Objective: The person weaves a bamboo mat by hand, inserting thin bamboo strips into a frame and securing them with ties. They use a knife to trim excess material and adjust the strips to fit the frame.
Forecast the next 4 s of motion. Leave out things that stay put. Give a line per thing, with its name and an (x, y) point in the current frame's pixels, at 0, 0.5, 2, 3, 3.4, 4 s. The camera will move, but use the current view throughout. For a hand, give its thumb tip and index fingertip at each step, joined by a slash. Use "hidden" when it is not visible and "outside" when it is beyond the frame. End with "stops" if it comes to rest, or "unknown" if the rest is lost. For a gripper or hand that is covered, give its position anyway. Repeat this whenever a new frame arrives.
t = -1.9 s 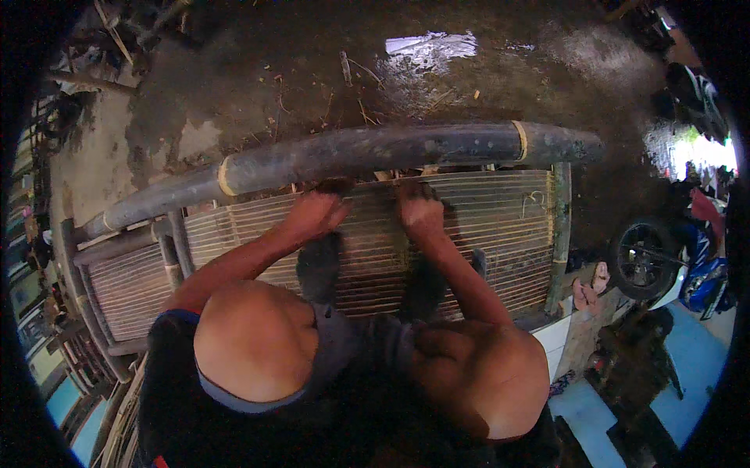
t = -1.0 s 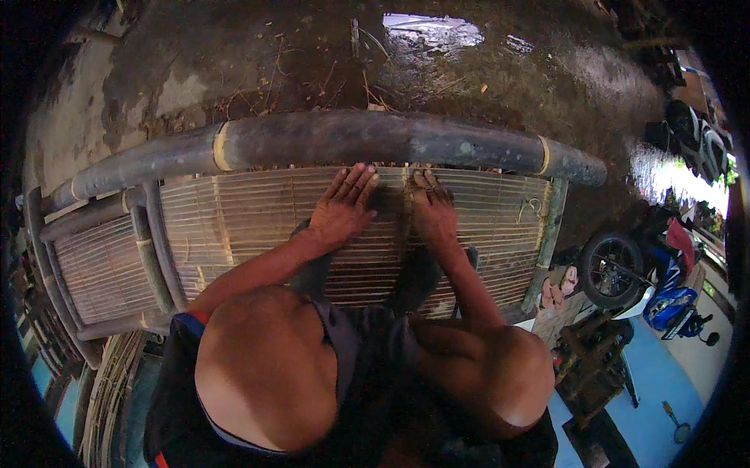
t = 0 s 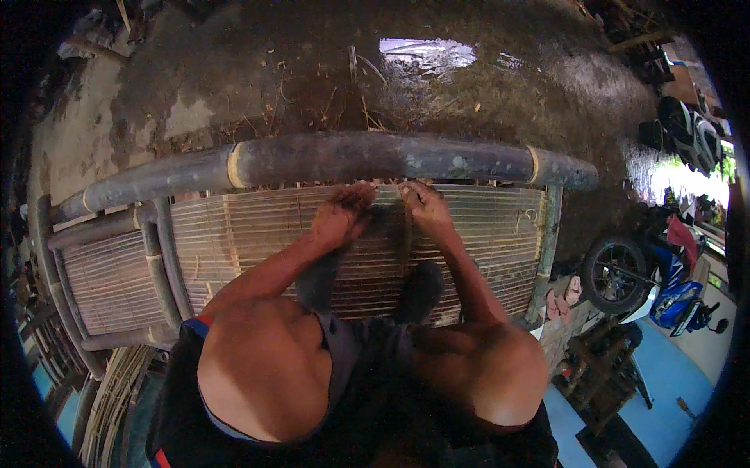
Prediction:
left hand: (368, 220)/(374, 190) (380, 165)/(391, 169) (402, 194)/(395, 175) (368, 187)/(366, 173) (376, 167)/(380, 162) (401, 195)/(402, 185)
right hand: (407, 191)/(406, 183) (391, 196)/(387, 180) (486, 223)/(483, 222) (380, 184)/(387, 190) (392, 184)/(392, 192) (403, 184)/(399, 181)

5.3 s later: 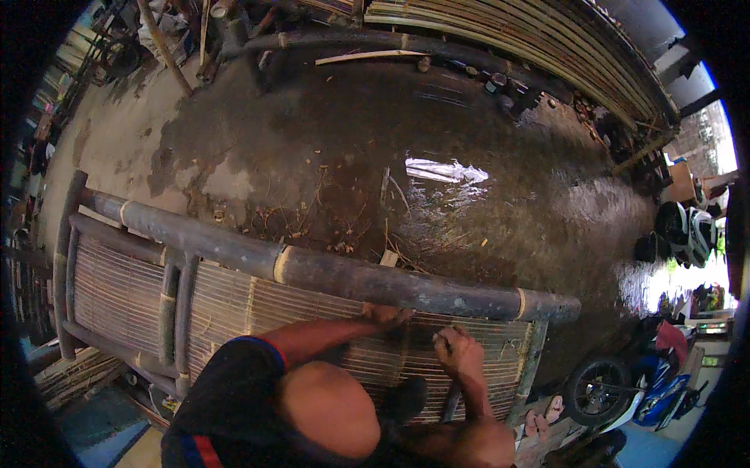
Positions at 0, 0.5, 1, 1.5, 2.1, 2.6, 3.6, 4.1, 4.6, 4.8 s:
left hand: (408, 312)/(410, 302) (402, 317)/(403, 303) (396, 324)/(401, 314) (397, 325)/(393, 307) (400, 315)/(402, 303) (399, 328)/(403, 314) (346, 348)/(348, 339) (255, 365)/(251, 362) (251, 326)/(249, 322) (264, 309)/(262, 301)
right hand: (436, 338)/(441, 335) (415, 318)/(414, 314) (406, 331)/(409, 320) (408, 352)/(411, 349) (431, 324)/(430, 320) (438, 327)/(435, 340) (473, 336)/(482, 333) (316, 310)/(306, 297) (311, 310)/(313, 300) (326, 305)/(323, 303)

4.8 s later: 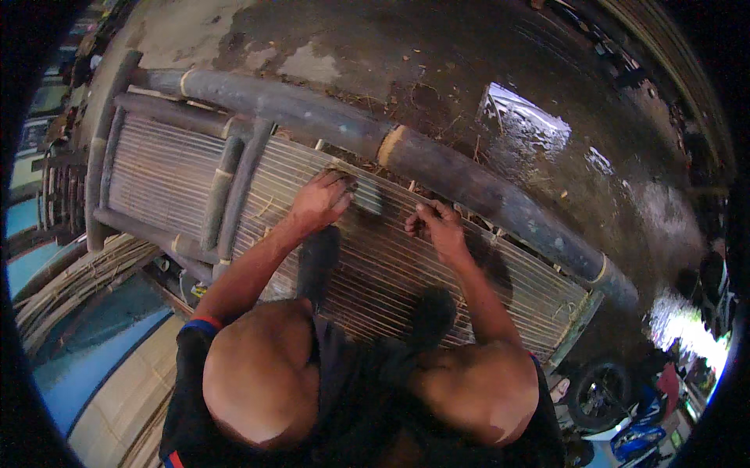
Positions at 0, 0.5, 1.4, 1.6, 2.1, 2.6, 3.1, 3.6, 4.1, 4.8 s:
left hand: (346, 196)/(346, 187) (404, 214)/(400, 199) (392, 187)/(400, 174) (410, 192)/(418, 182) (405, 197)/(416, 192) (407, 193)/(400, 192) (403, 204)/(403, 192) (399, 211)/(406, 204) (405, 199)/(408, 192) (411, 220)/(409, 203)
right hand: (419, 206)/(414, 204) (436, 250)/(427, 253) (412, 207)/(427, 199) (412, 199)/(412, 205) (411, 188)/(406, 198) (421, 220)/(427, 221) (416, 203)/(416, 204) (411, 206)/(418, 205) (432, 215)/(431, 214) (445, 217)/(442, 233)

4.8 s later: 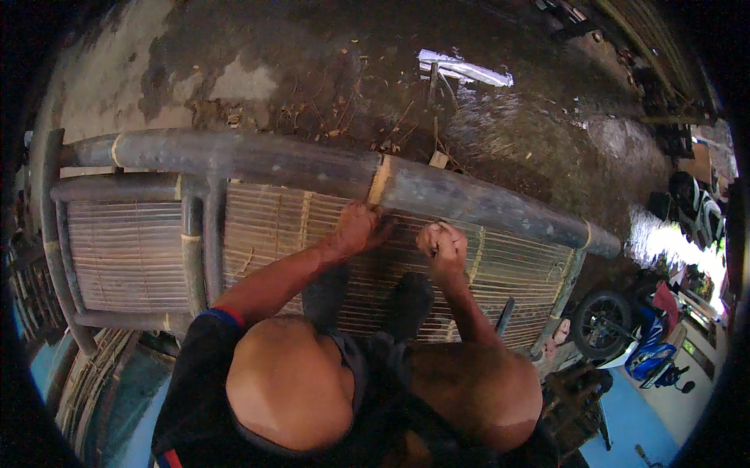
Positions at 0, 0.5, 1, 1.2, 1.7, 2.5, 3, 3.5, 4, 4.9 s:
left hand: (391, 231)/(384, 213) (396, 249)/(406, 241) (277, 221)/(261, 198) (276, 205)/(264, 188) (351, 256)/(351, 260) (276, 188)/(277, 170) (292, 181)/(286, 176) (291, 182)/(293, 174) (287, 188)/(285, 186) (282, 203)/(282, 188)
right hand: (431, 227)/(431, 242) (399, 252)/(400, 256) (395, 289)/(406, 273) (393, 273)/(401, 256) (331, 231)/(330, 237) (251, 237)/(241, 216) (296, 198)/(302, 190) (292, 186)/(287, 195) (312, 200)/(317, 185) (299, 197)/(298, 190)

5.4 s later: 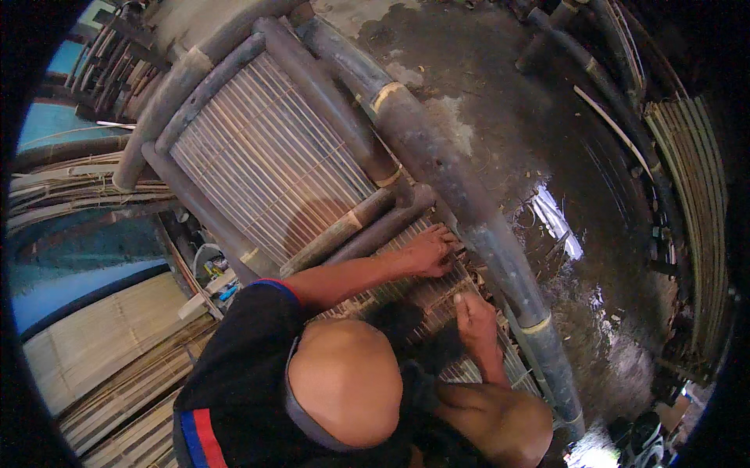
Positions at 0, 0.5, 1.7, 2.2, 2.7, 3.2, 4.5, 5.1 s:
long thin bamboo strip: hidden hidden hidden hidden (196, 341) (196, 341) (205, 311) (187, 295)
left hand: (447, 266)/(458, 248) (456, 269)/(460, 256) (426, 308)/(430, 302) (363, 313)/(370, 299) (356, 309)/(360, 286) (335, 296)/(333, 278) (248, 347)/(253, 347) (296, 326)/(303, 324)
right hand: (459, 299)/(459, 300) (471, 261)/(462, 272) (437, 349)/(442, 346) (530, 290)/(537, 283) (539, 259)/(540, 255) (528, 258)/(530, 251) (418, 292)/(429, 288) (530, 236)/(548, 226)

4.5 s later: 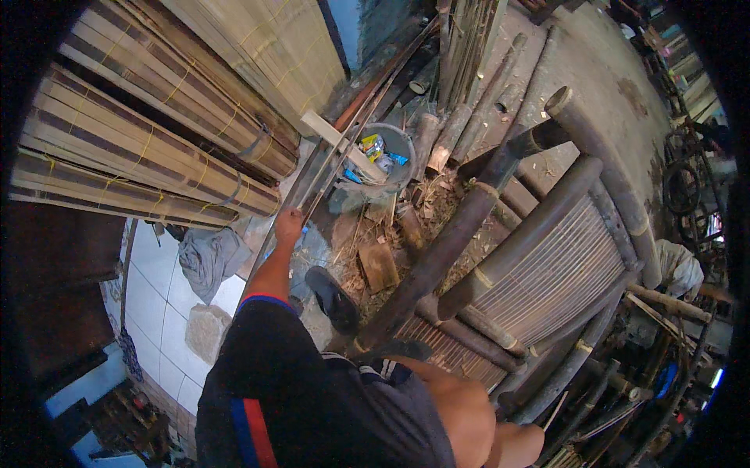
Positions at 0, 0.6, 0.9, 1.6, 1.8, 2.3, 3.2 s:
long thin bamboo strip: (341, 158) (430, 198) (476, 231) (505, 378) (468, 431) (427, 451) outside
left hand: (297, 211)/(295, 214) (400, 311)/(400, 313) (449, 339)/(443, 344) (450, 319)/(465, 306) (441, 301)/(441, 289) (429, 364)/(432, 356) (474, 396)/(479, 394)
right hand: (454, 385)/(453, 386) (520, 436)/(526, 441) (495, 363)/(498, 352) (460, 408)/(454, 412) (436, 447)/(430, 450) (385, 464)/(381, 458) outside

